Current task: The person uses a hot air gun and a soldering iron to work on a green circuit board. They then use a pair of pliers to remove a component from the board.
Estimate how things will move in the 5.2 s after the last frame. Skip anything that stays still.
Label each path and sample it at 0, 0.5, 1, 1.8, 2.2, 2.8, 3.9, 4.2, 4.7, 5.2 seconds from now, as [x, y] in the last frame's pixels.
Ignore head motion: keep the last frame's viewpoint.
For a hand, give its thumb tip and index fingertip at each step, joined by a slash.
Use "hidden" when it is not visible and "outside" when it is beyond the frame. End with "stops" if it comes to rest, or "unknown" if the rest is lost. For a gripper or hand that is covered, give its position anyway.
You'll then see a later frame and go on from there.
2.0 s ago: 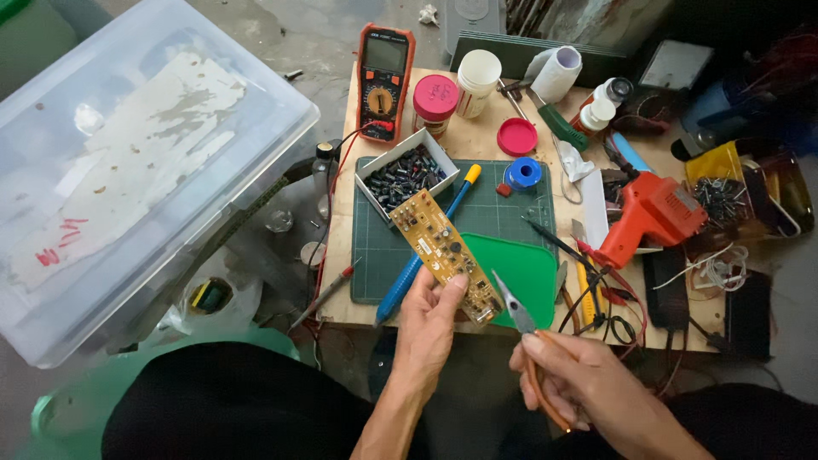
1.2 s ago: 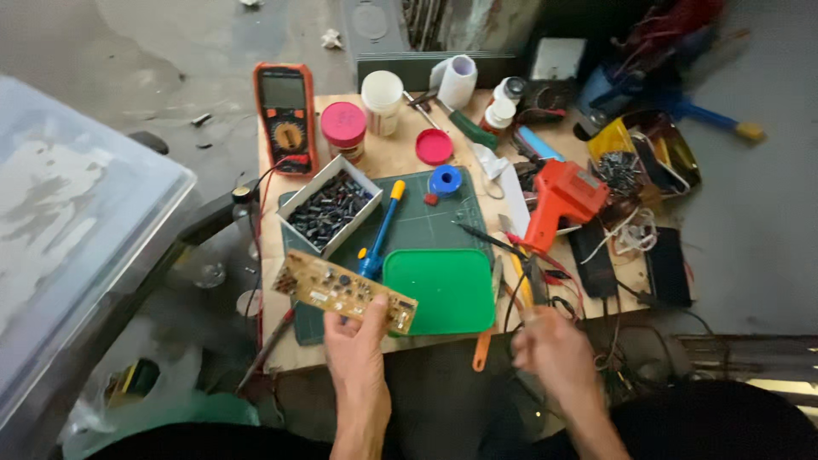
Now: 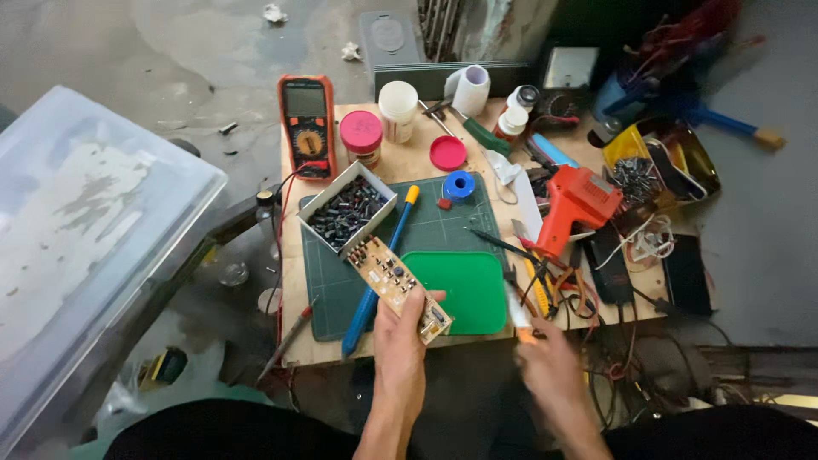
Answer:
green and tan circuit board: [397, 289] [414, 283] [414, 282] [423, 281] [427, 282] [429, 275] [438, 272] [434, 272] [406, 296] [395, 300]
orange-handled knife: [519, 317] [532, 379] [484, 387] [482, 375] [479, 380] [462, 323] [460, 301] [459, 305] [469, 318] [454, 365]
left hand: [416, 288]/[411, 271] [398, 287]/[427, 279] [390, 290]/[410, 278] [397, 291]/[428, 295] [402, 291]/[431, 299] [415, 302]/[413, 287] [438, 305]/[452, 281] [439, 306]/[451, 290] [426, 308]/[421, 302] [417, 305]/[412, 303]
right hand: [521, 350]/[532, 321] [555, 388]/[533, 370] [514, 383]/[488, 367] [509, 380]/[486, 346] [507, 377]/[483, 354] [461, 328]/[461, 314] [464, 310]/[472, 314] [468, 309]/[475, 304] [515, 338]/[506, 306] [485, 377]/[471, 344]

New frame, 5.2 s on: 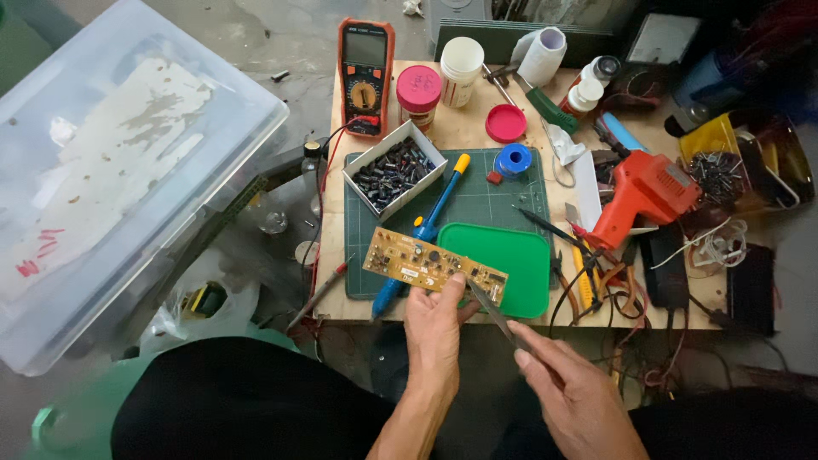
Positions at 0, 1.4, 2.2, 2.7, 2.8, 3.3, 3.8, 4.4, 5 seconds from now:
right hand: [521, 359]/[508, 324] [525, 354]/[513, 320] [522, 348]/[511, 315] [516, 345]/[512, 308] [515, 345]/[508, 313] [518, 350]/[510, 318] [520, 347]/[513, 318] [515, 348]/[513, 313] [509, 343]/[506, 319]

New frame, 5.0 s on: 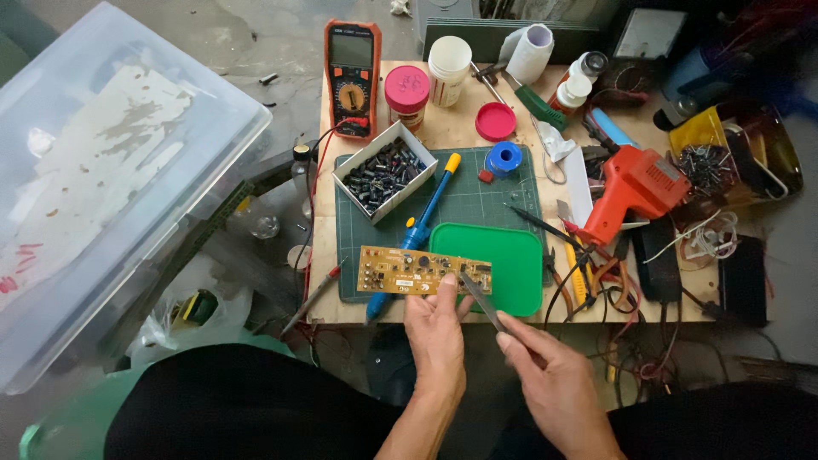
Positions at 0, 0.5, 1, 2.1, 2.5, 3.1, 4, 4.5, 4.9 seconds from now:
green and tan circuit board: [424, 272] [426, 273] [424, 274] [445, 282] [456, 274] [453, 271] [457, 270] [474, 271] [475, 272]
orange-handled knife: [498, 326] [500, 327] [499, 326] [518, 313] [539, 280] [518, 289] [524, 289] [532, 291] [535, 287]
left hand: [446, 278]/[446, 282] [449, 280]/[445, 297] [446, 279]/[444, 291] [471, 291]/[465, 300] [481, 295]/[475, 306] [486, 294]/[481, 291] [487, 295]/[480, 278] [481, 284]/[497, 288] [473, 286]/[490, 285]
right hand: [504, 341]/[500, 318] [506, 342]/[503, 318] [501, 346]/[499, 312] [523, 331]/[520, 300] [518, 295]/[516, 275] [505, 301]/[507, 289] [507, 299]/[509, 288] [509, 297]/[509, 298] [517, 293]/[508, 298]

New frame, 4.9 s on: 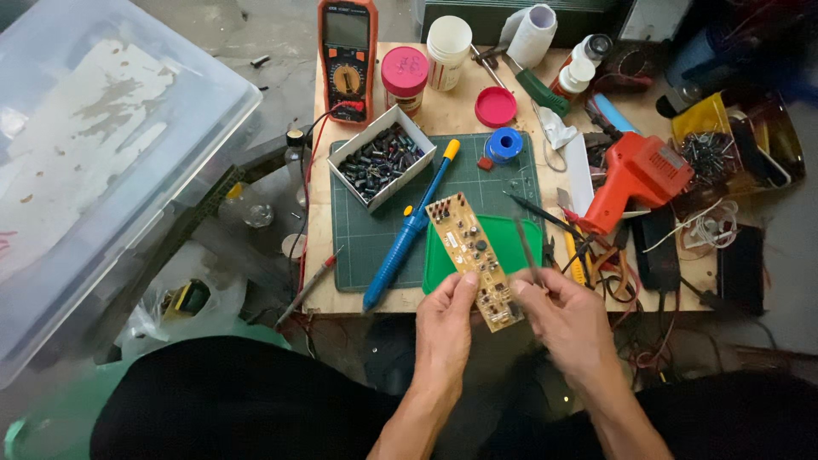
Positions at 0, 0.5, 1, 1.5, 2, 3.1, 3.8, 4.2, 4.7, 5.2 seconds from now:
green and tan circuit board: [474, 262] [474, 239] [473, 235] [471, 232] [478, 242] [496, 255] [468, 243] [464, 241] [469, 237] [478, 238]
orange-handled knife: [536, 277] [546, 284] [539, 284] [535, 297] [593, 286] [595, 293] [541, 273] [537, 275] [547, 280] [552, 282]
left hand: [473, 276]/[489, 276] [478, 266]/[464, 255] [488, 279]/[492, 269] [492, 276]/[495, 272] [487, 279]/[478, 279] [512, 305]/[530, 294] [467, 278]/[489, 274] [472, 279]/[488, 270] [476, 278]/[494, 267] [479, 278]/[491, 279]
right hand: [517, 283]/[508, 288] [517, 287]/[513, 278] [519, 291]/[514, 281] [520, 300]/[518, 288] [563, 275]/[554, 265] [557, 293]/[551, 279] [511, 269]/[510, 263] [506, 271]/[505, 267] [514, 275]/[514, 269] [514, 279]/[514, 273]

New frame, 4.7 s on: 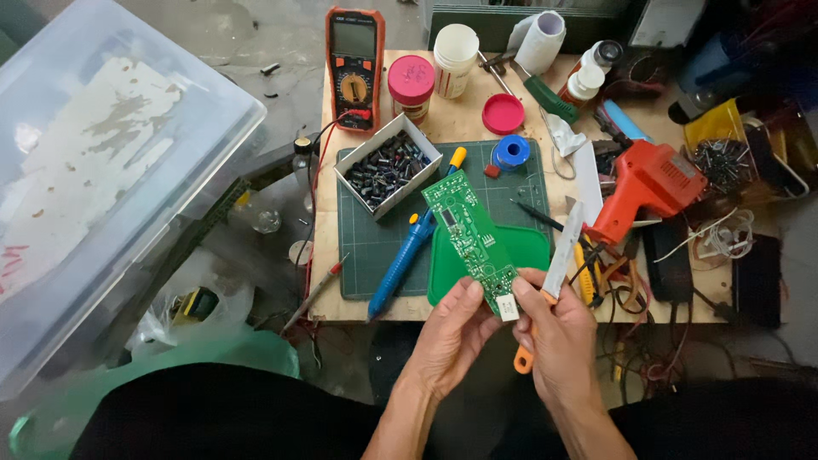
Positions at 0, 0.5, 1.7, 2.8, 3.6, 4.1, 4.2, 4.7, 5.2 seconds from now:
orange-handled knife: [551, 287] [556, 290] [551, 287] [551, 287] [528, 290] [537, 285] [535, 286] [535, 279] [536, 279]
left hand: [479, 285]/[497, 274] [482, 285]/[494, 286] [485, 290]/[481, 289] [484, 289]/[477, 292] [475, 289]/[479, 279] [475, 289]/[480, 282] [475, 287]/[481, 283] [449, 271]/[448, 253] [418, 241]/[401, 229]
right hand: [518, 283]/[518, 277] [518, 287]/[518, 281] [519, 286]/[518, 279] [517, 286]/[518, 279] [502, 279]/[500, 277] [506, 278]/[505, 275] [506, 277]/[505, 277] [510, 275]/[510, 269] [512, 281]/[514, 279]

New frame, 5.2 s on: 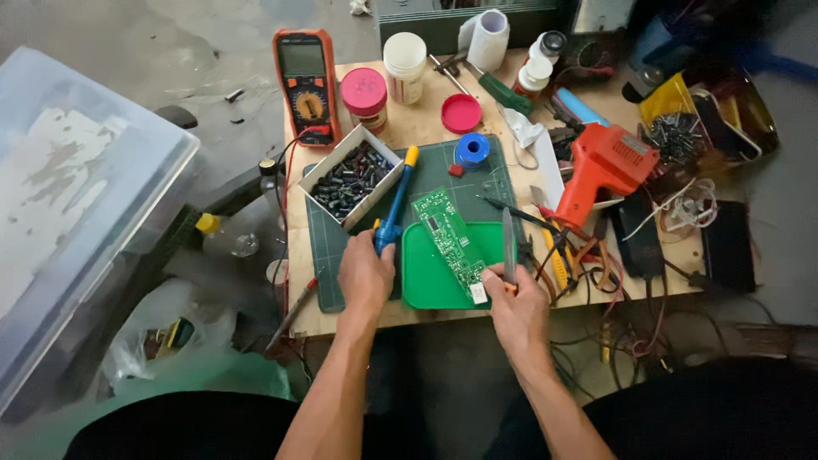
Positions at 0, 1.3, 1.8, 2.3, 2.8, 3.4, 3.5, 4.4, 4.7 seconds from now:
green and tan circuit board: [452, 244] [457, 244] [457, 244] [457, 244] [457, 244] [457, 244] [457, 244] [494, 266] [492, 268]
orange-handled knife: [510, 271] [555, 281] [684, 324] [674, 314] [669, 310] [602, 237] stops
blue and yellow desoldering pump: [387, 231] [378, 261] [499, 386] [545, 383] [535, 382] [431, 262] [434, 260] [441, 268] [303, 222]
red soldering gun: [606, 165] [606, 165] [606, 165] [606, 165] [606, 165] [606, 165] [611, 168] [687, 206] [662, 213]
left hand: [393, 248]/[375, 237] [401, 287]/[373, 244] [502, 405]/[485, 367] [563, 415]/[560, 366] [561, 407]/[551, 358] [460, 272]/[423, 254] [460, 280]/[432, 251] [453, 285]/[466, 238] [335, 213]/[312, 198]
right hand: [484, 276]/[487, 274] [514, 267]/[530, 307] [646, 269]/[612, 280] [675, 283]/[614, 295] [676, 273]/[613, 291] [599, 191]/[610, 201] [575, 185]/[599, 195] [644, 229]/[645, 255] [621, 231]/[618, 258]

